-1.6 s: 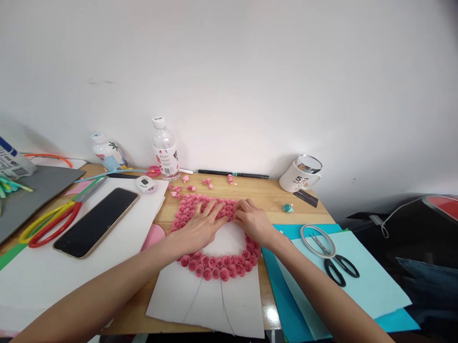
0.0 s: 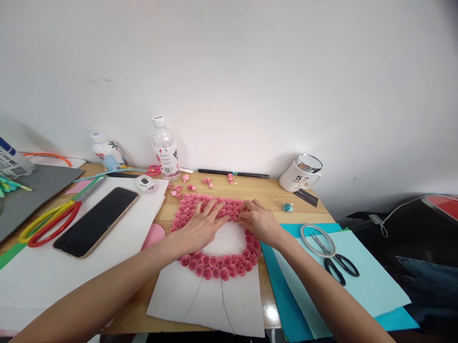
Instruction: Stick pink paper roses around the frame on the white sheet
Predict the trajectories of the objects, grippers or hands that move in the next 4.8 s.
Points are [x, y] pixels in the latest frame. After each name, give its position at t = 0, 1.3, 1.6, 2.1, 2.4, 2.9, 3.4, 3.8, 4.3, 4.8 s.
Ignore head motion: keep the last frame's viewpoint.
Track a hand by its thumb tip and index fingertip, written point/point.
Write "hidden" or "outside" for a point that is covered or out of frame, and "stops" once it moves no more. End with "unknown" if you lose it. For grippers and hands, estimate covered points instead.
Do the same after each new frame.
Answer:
pink paper rose: [233, 183] [257, 220] [245, 218] [243, 216] [246, 214] [248, 216] hidden hidden hidden hidden
pink paper rose: [230, 177] [230, 177] [230, 177] [230, 177] [230, 177] [230, 177] [230, 177] [230, 177] [230, 177] [251, 227]
right hand: [240, 220]/[241, 226] [248, 221]/[248, 225] [247, 220]/[246, 225] [246, 224]/[246, 227] [248, 212]/[246, 215] [248, 213]/[246, 216] [323, 292]/[314, 278] [242, 183]/[239, 184] [231, 178]/[230, 180] [255, 229]/[254, 230]

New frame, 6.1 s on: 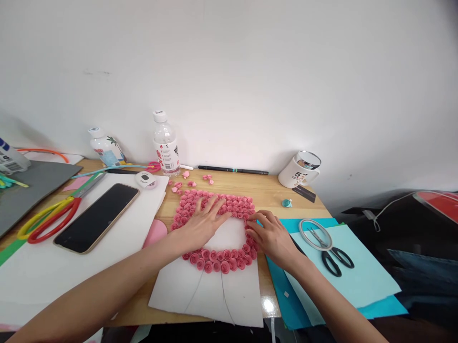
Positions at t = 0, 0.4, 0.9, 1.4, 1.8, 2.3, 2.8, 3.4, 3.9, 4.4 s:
pink paper rose: [205, 177] [205, 177] [205, 177] [205, 177] [205, 178] [214, 183] [204, 202] [194, 210] stops
left hand: [200, 226]/[230, 214] [202, 225]/[228, 211] [205, 220]/[225, 206] [208, 217]/[224, 205] [211, 217]/[227, 208] [184, 183]/[192, 181] [199, 205]/[205, 184] [189, 209]/[203, 186] stops
right hand: [250, 228]/[246, 227] [238, 288]/[256, 231] [247, 280]/[252, 224] [221, 181]/[213, 181] [209, 180]/[206, 181] [216, 183]/[216, 186] [209, 203]/[208, 206] [199, 215]/[198, 223] [202, 218]/[198, 227] [204, 220]/[194, 222]

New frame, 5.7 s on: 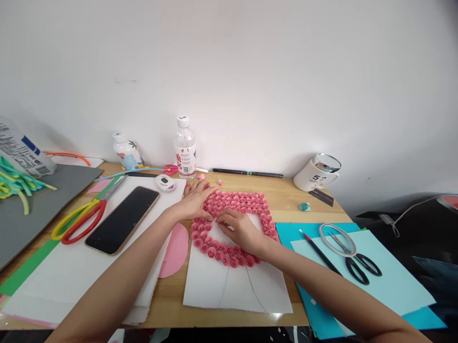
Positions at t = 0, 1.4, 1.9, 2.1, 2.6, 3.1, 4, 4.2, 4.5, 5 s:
pink paper rose: [220, 182] [220, 183] [220, 208] [220, 221] [212, 229] [211, 229] hidden hidden hidden hidden
pink paper rose: hidden hidden hidden hidden hidden hidden [196, 189] [196, 189] [204, 185] [223, 203]
left hand: [212, 220]/[220, 190] [214, 230]/[218, 191] [213, 231]/[220, 192] [214, 231]/[221, 194] [210, 226]/[221, 195] [208, 226]/[223, 194] [221, 221]/[232, 203] [225, 223]/[233, 215] [225, 229]/[233, 221] [213, 228]/[217, 214]
right hand: [221, 224]/[217, 228] [223, 182]/[218, 181] [222, 210]/[219, 209] [223, 228]/[221, 225] [216, 231]/[214, 233] [217, 230]/[222, 241] [210, 185]/[206, 185] [208, 186]/[206, 185] [207, 187]/[206, 188] [221, 204]/[221, 204]

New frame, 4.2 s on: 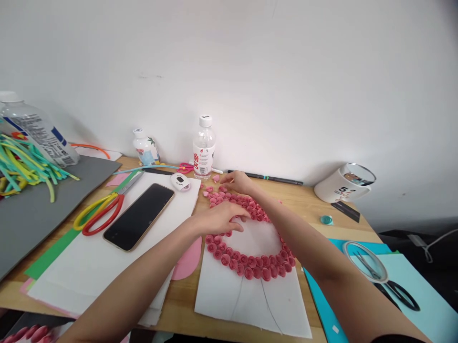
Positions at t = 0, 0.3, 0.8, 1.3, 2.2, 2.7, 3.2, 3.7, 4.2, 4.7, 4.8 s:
pink paper rose: [210, 190] [219, 186] [239, 206] [246, 238] [226, 238] [224, 238] [222, 239] [223, 239] hidden hidden hidden
left hand: [242, 229]/[251, 221] [242, 235]/[250, 228] [228, 232]/[233, 218] [228, 227]/[228, 220] [223, 232]/[227, 224] [222, 229]/[225, 225] [223, 221]/[224, 218] [213, 194]/[223, 193] [205, 185]/[208, 177] stops
right hand: [223, 187]/[220, 186] [222, 188]/[221, 188] [238, 209]/[238, 207] [249, 234]/[245, 235] [230, 239]/[227, 246] [233, 241]/[228, 246] [229, 243]/[223, 245] [255, 195]/[242, 190] [236, 192]/[234, 196] [209, 195]/[209, 193] [210, 193]/[211, 189]

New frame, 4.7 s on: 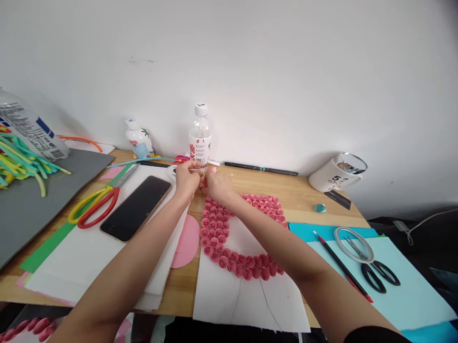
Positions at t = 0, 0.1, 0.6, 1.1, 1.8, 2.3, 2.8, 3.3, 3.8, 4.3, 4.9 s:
pink paper rose: [203, 184] [202, 184] [234, 241] [228, 244] [227, 246] [227, 246] [227, 246] hidden hidden hidden hidden
pink paper rose: hidden hidden [204, 187] [204, 187] [204, 187] [203, 186] [226, 200] [231, 244] [231, 246] [230, 247] [234, 250]
left hand: [199, 176]/[204, 166] [199, 175]/[203, 166] [206, 174]/[209, 169] [209, 174]/[211, 171] [197, 171]/[202, 165] [192, 168]/[195, 162] [196, 169]/[199, 163] [200, 172]/[204, 166] [200, 171]/[204, 166] [202, 171]/[205, 167] [185, 163]/[186, 158]
right hand: [205, 186]/[206, 185] [206, 185]/[207, 181] [236, 248]/[234, 246] [231, 245]/[228, 248] [227, 224]/[231, 229] [204, 186]/[206, 184] [227, 205]/[229, 204] [235, 251]/[233, 250] [236, 248]/[233, 251] [236, 249]/[237, 252] [215, 176]/[212, 179]

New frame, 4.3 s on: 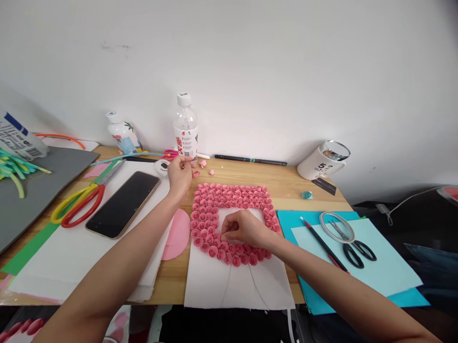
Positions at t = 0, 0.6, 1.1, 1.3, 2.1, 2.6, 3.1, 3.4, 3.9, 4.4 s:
pink paper rose: [196, 173] [196, 173] [190, 171] [199, 175] [230, 241] stops
pink paper rose: [211, 171] [211, 171] [211, 171] [211, 171] [211, 171] [211, 171] [211, 171] [211, 171] [214, 174] [241, 237]
left hand: [190, 165]/[192, 161] [172, 157]/[173, 152] [172, 157]/[171, 153] [178, 159]/[178, 154] [201, 171]/[203, 166] [192, 175]/[193, 169] [192, 178]/[194, 172] [192, 182]/[195, 178] stops
right hand: [225, 239]/[226, 241] [204, 170]/[201, 173] [192, 172]/[190, 167] [201, 173]/[197, 169] [232, 248]/[231, 245] [232, 244]/[230, 243] [228, 235]/[230, 235] [218, 170]/[217, 173] [215, 175]/[215, 177] [241, 242]/[238, 237]

